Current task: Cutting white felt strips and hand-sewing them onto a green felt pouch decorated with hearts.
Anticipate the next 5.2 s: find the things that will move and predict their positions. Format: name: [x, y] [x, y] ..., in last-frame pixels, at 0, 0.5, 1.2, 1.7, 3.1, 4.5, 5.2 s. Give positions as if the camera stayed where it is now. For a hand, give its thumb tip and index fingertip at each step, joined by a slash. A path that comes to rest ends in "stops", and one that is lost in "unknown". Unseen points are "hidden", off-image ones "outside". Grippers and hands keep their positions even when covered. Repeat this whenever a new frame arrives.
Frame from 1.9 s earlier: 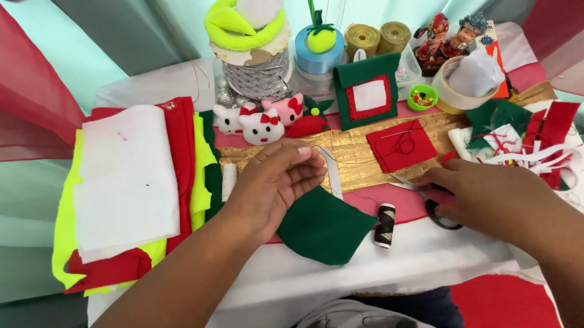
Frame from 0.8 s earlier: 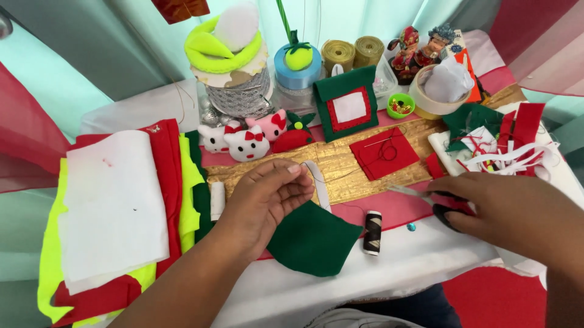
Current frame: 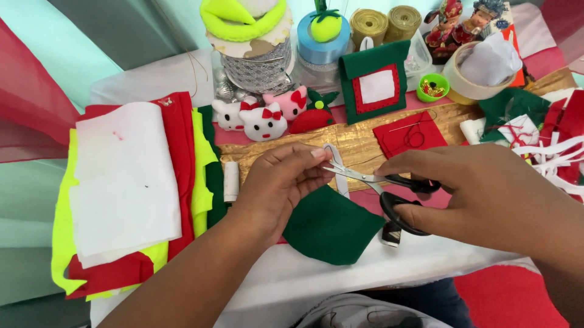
black-handled scissors: [383, 186] [384, 187] [388, 183] [400, 130] [335, 145] stops
black thread with needle: [329, 153] [331, 155] [330, 153] [326, 148] [349, 174] [347, 166] [349, 161]
left hand: [323, 152]/[328, 154] [325, 155]/[332, 155] [325, 154]/[333, 154] [315, 143]/[323, 146] [349, 176]/[349, 181] [339, 163]/[347, 168] [343, 165]/[352, 168]
right hand: [400, 209]/[384, 172] [405, 207]/[382, 173] [409, 201]/[385, 166] [411, 133]/[394, 119] [350, 168]/[352, 163] [364, 170]/[355, 165] [359, 160]/[348, 161]

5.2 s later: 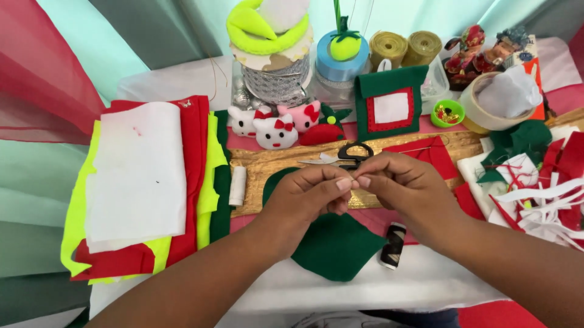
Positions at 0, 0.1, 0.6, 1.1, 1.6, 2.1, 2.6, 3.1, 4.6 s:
left hand: [347, 183]/[356, 186] [351, 184]/[354, 187] [353, 186]/[355, 186] [353, 187]/[357, 186] [348, 183]/[353, 177] [343, 183]/[356, 181] [339, 174]/[354, 191] [342, 181]/[347, 195] [347, 186]/[350, 178]
right hand: [364, 179]/[353, 180] [365, 175]/[356, 176] [361, 181]/[353, 178] [359, 180]/[356, 174] [367, 175]/[359, 172] [370, 173]/[360, 170] [371, 172]/[362, 168] [368, 178]/[361, 171] [363, 177]/[357, 180]

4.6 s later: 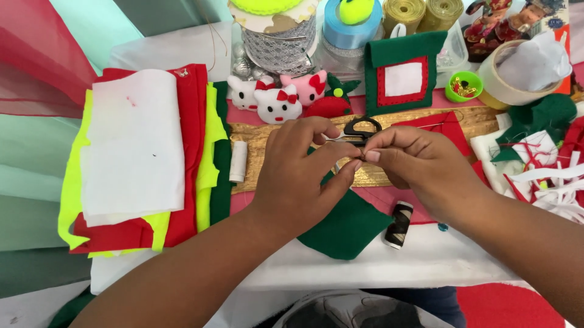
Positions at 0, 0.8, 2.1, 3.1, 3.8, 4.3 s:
black thread with needle: [363, 156] [356, 171] [362, 149] [358, 137] [344, 159] [361, 155]
left hand: [354, 161]/[357, 152] [350, 181]/[351, 186] [351, 160]/[351, 168] [330, 147]/[334, 151] [319, 143]/[334, 145] [345, 154]/[356, 141]
right hand: [370, 153]/[364, 156] [367, 174]/[362, 169] [384, 146]/[377, 137] [391, 131]/[388, 130] [368, 171]/[357, 168] [377, 151]/[374, 149]

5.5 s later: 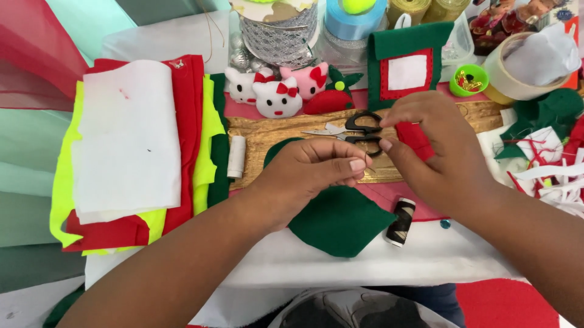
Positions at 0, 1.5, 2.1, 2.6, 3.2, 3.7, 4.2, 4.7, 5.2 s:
black thread with needle: [370, 166] [364, 164] [360, 166] [361, 162] [361, 157] [362, 156] [364, 153] [363, 155] [363, 157]
left hand: [361, 164]/[367, 160] [355, 157]/[361, 132] [357, 158]/[361, 136] [358, 156]/[358, 134] [353, 151]/[359, 122] [356, 152]/[354, 118] [357, 152]/[356, 115] [358, 150]/[354, 115] [357, 155]/[356, 119]
right hand: [386, 137]/[385, 123] [374, 170]/[374, 168] [368, 174]/[365, 162] [363, 173]/[361, 160] [368, 157]/[364, 150] [369, 157]/[365, 152] [369, 156]/[368, 157] [365, 160]/[362, 159] [367, 160]/[366, 163]

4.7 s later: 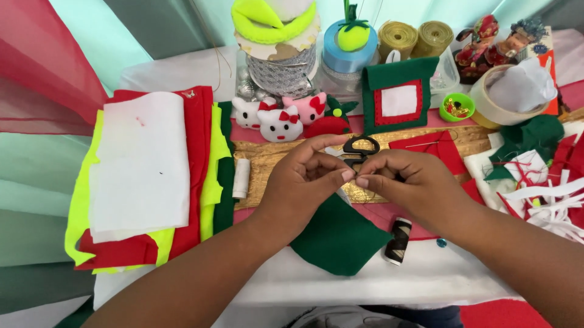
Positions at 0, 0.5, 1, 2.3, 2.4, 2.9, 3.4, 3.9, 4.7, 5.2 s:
black thread with needle: [357, 177] [357, 179] [358, 178] [368, 189] [368, 188] [368, 192] [359, 189] [354, 185] [351, 178] [348, 177]
left hand: [351, 173]/[348, 141] [351, 177]/[350, 145] [351, 177]/[353, 152] [359, 191]/[366, 173] [359, 192]/[366, 175] [355, 189]/[365, 187] [353, 186]/[357, 188] [343, 175]/[347, 178] [334, 164]/[334, 166] [329, 157]/[328, 160]
right hand: [359, 182]/[356, 181] [361, 182]/[360, 184] [362, 182]/[364, 185] [378, 188]/[372, 191] [380, 190]/[376, 182] [377, 193]/[370, 184] [368, 194]/[363, 189] [359, 197]/[355, 175] [360, 190]/[359, 187] [358, 193]/[357, 188]

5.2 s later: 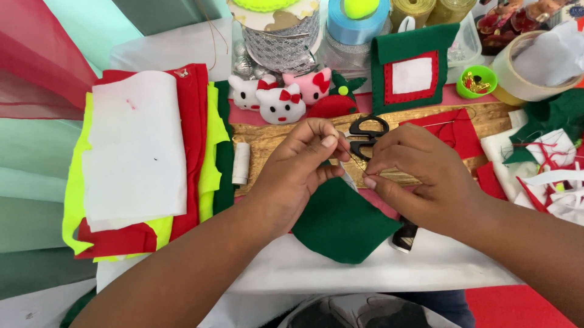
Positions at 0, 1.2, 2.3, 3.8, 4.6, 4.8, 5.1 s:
black thread with needle: [356, 162] [363, 162] [371, 171] [366, 164] [367, 161] [367, 161] [372, 161]
left hand: [336, 141]/[334, 143] [339, 146]/[340, 148] [364, 171]/[367, 165] [360, 163]/[362, 162] [363, 165]/[367, 162] [361, 164]/[367, 156] [349, 154]/[358, 140]
right hand: [367, 180]/[366, 174] [377, 168]/[368, 171] [386, 174]/[379, 165] [375, 171]/[372, 166] [370, 167]/[375, 159] [371, 163]/[370, 159] [381, 159]/[380, 157]

